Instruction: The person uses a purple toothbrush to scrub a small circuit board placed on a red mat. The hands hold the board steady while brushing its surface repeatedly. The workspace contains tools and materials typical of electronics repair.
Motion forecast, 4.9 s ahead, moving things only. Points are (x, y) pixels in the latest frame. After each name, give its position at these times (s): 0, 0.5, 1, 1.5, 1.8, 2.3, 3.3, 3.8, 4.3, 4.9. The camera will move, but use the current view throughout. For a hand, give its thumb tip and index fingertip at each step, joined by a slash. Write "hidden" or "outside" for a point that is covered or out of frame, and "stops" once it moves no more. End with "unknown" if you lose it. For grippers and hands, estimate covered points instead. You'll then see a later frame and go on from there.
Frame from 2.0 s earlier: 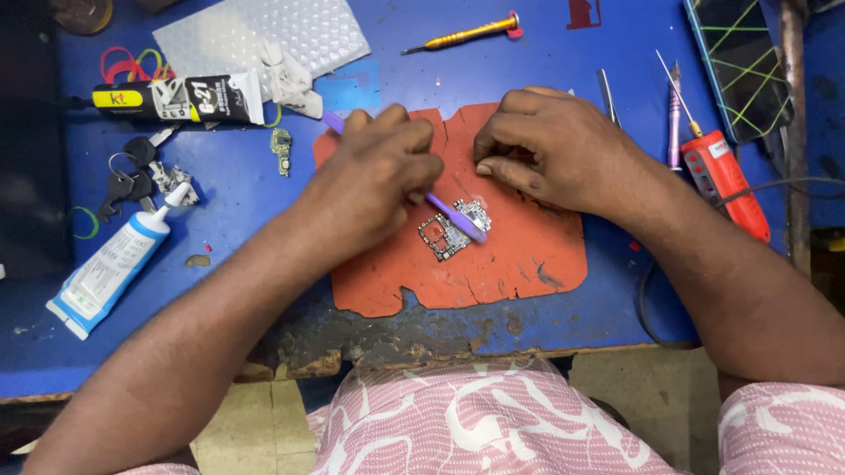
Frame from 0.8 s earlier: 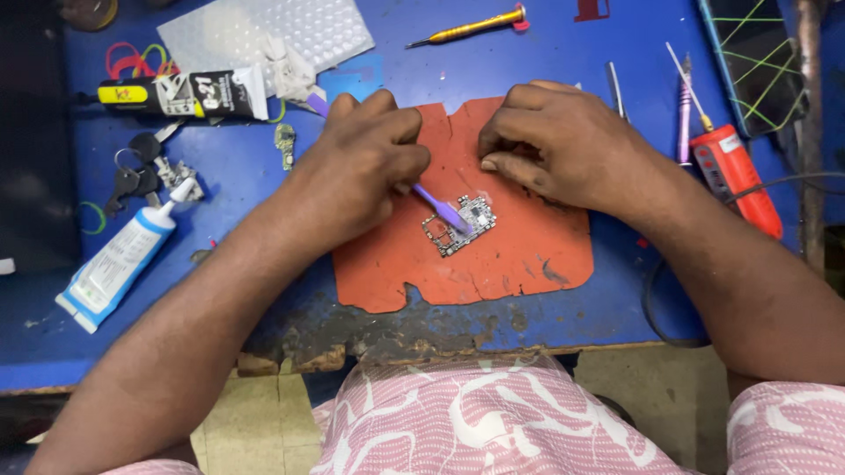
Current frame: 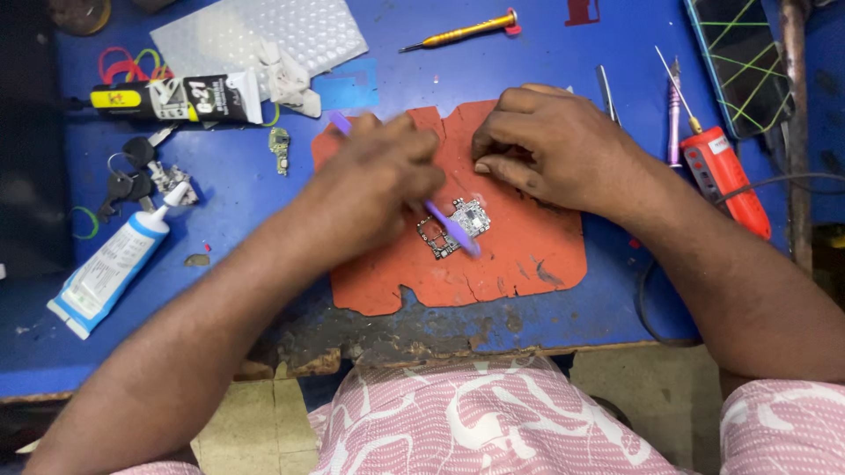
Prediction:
purple toothbrush: (437, 214) (437, 213) (439, 205) (434, 190) (445, 204) (444, 194) (437, 185) (445, 193) (441, 189) (429, 188)
left hand: (406, 203)/(416, 202) (405, 200)/(417, 200) (422, 203)/(422, 198) (417, 184)/(420, 177) (431, 203)/(439, 188) (434, 194)/(426, 184) (413, 175)/(419, 172) (438, 198)/(438, 179) (423, 179)/(424, 177) (412, 186)/(418, 183)

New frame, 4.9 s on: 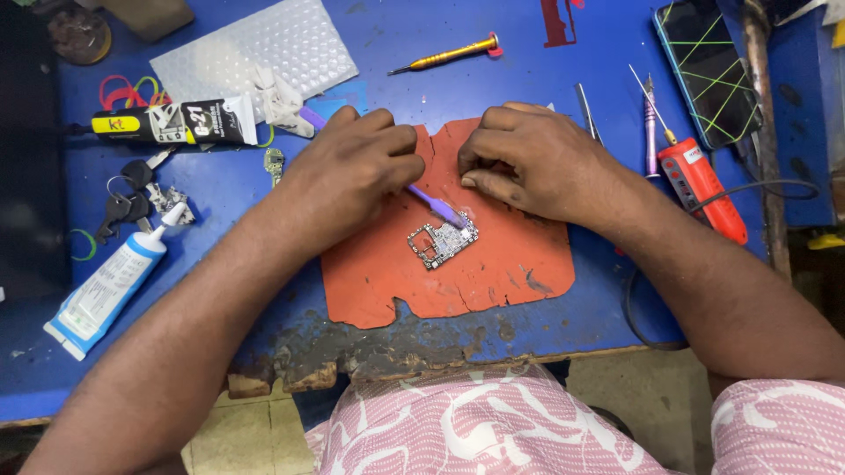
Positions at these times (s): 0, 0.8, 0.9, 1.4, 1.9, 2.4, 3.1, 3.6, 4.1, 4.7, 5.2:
purple toothbrush: (420, 195) (417, 206) (433, 229) (420, 222) (412, 209) (420, 222) (431, 243) (426, 218) (422, 201) (432, 210) (424, 198)
left hand: (403, 194)/(408, 191) (393, 195)/(397, 198) (417, 223)/(417, 223) (402, 211)/(401, 212) (387, 197)/(392, 198) (401, 209)/(410, 207) (415, 233)/(417, 229) (406, 209)/(410, 206) (400, 189)/(399, 192) (412, 204)/(420, 198) (403, 190)/(403, 190)

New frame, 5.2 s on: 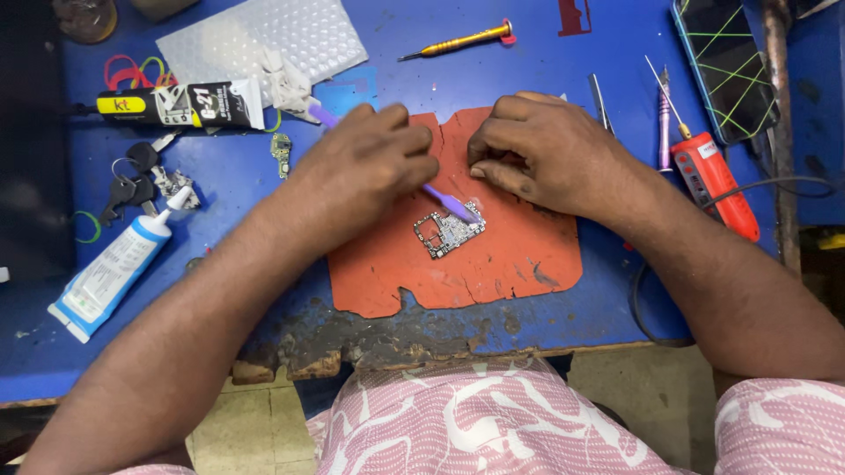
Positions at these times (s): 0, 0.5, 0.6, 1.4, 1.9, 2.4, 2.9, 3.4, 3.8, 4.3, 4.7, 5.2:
purple toothbrush: (433, 193) (436, 197) (439, 200) (441, 194) (437, 195) (447, 215) (436, 198) (426, 186) (432, 181) (429, 207) (505, 157) (497, 183)
left hand: (412, 184)/(412, 184) (415, 191)/(417, 188) (422, 200)/(424, 191) (421, 189)/(418, 185) (412, 189)/(410, 188) (429, 212)/(426, 208) (413, 188)/(415, 189) (407, 184)/(396, 181) (409, 173)/(418, 165) (450, 209)/(449, 211) (408, 131)/(379, 108) (417, 145)/(384, 156)
right hand: (478, 176)/(480, 157) (477, 178)/(480, 158) (478, 176)/(479, 156) (479, 179)/(479, 161) (478, 177)/(481, 158) (477, 176)/(480, 156) (477, 178)/(480, 159) (483, 177)/(480, 160) (484, 179)/(481, 157) (480, 219)/(474, 216) (527, 159)/(520, 137) (508, 185)/(516, 154)

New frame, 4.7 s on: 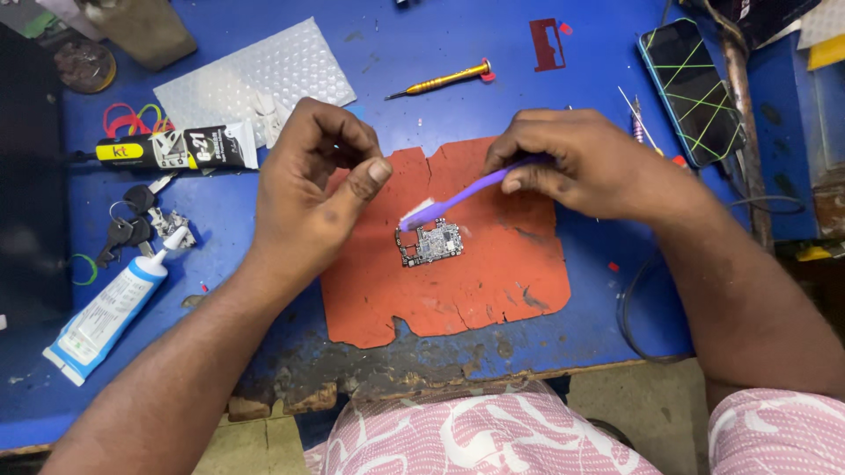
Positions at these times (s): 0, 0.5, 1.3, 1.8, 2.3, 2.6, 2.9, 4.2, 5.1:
purple toothbrush: (483, 183) (478, 208) (502, 203) (494, 195) (487, 207) (500, 198) (504, 195) (489, 221) (475, 227)
left hand: (387, 164)/(360, 145) (397, 176)/(367, 188) (425, 282)/(410, 206) (438, 281)/(403, 227) (424, 294)/(422, 231) (415, 280)/(422, 238) (411, 274)/(418, 241) (401, 260)/(417, 240) (401, 262)/(414, 244)
right hand: (504, 185)/(496, 165) (488, 210)/(494, 180) (489, 150)/(527, 151) (496, 131)/(534, 143) (486, 158)/(520, 155) (495, 148)/(530, 145) (503, 144)/(539, 141) (488, 167)/(511, 165) (471, 178)/(497, 174)

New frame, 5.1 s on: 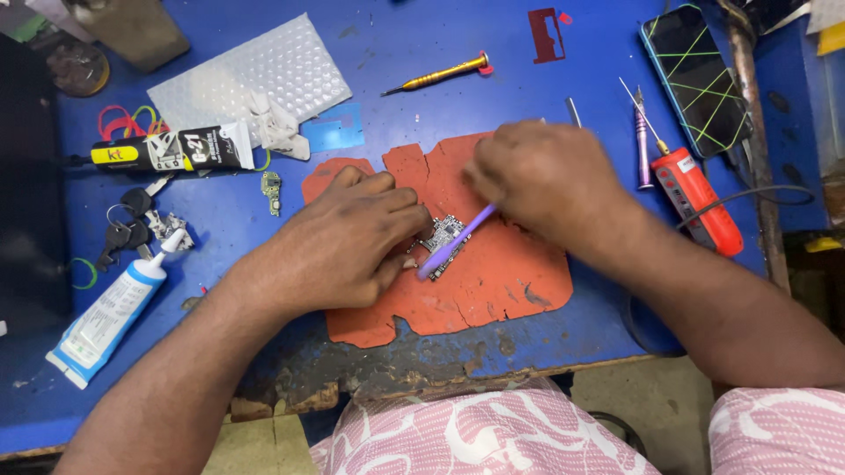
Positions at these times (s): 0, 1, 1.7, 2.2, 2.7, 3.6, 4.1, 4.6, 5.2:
purple toothbrush: (477, 222) (476, 218) (477, 223) (492, 201) (488, 202) (492, 197) (479, 208) (482, 204) (472, 217)
right hand: (473, 172)/(500, 168) (476, 172)/(504, 171) (473, 176)/(500, 173) (482, 149)/(511, 150) (485, 147)/(518, 148) (488, 134)/(521, 140) (480, 156)/(505, 157) (475, 152)/(503, 153) (467, 175)/(498, 172)

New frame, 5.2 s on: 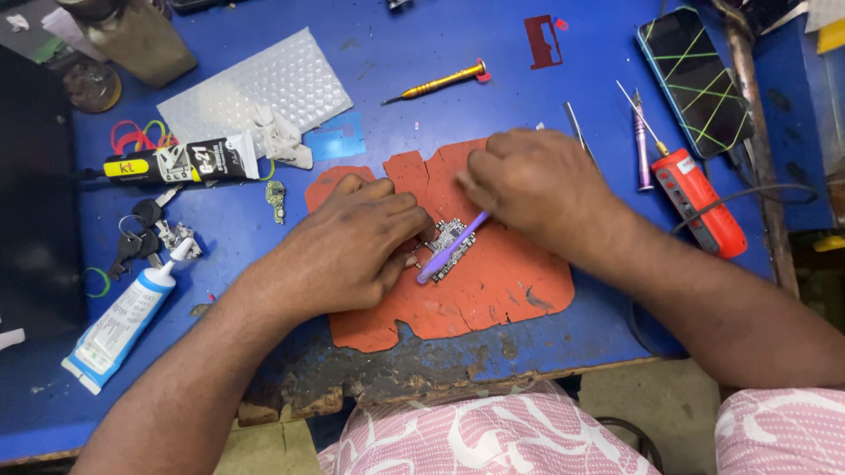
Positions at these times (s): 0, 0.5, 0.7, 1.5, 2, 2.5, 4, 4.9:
purple toothbrush: (474, 226) (506, 198) (480, 230) (500, 204) (475, 236) (500, 195) (480, 213) (500, 177)
left hand: (407, 258)/(418, 244) (410, 260)/(422, 243) (410, 257)/(418, 244) (405, 256)/(423, 242) (410, 254)/(427, 242) (406, 258)/(426, 245) (406, 259)/(417, 250) (447, 294)/(436, 235)
right hand: (468, 184)/(499, 181) (499, 144)/(530, 146) (478, 183)/(500, 182) (497, 142)/(526, 149) (475, 185)/(507, 186) (502, 136)/(531, 140) (483, 162)/(511, 163) (519, 172)/(532, 139)

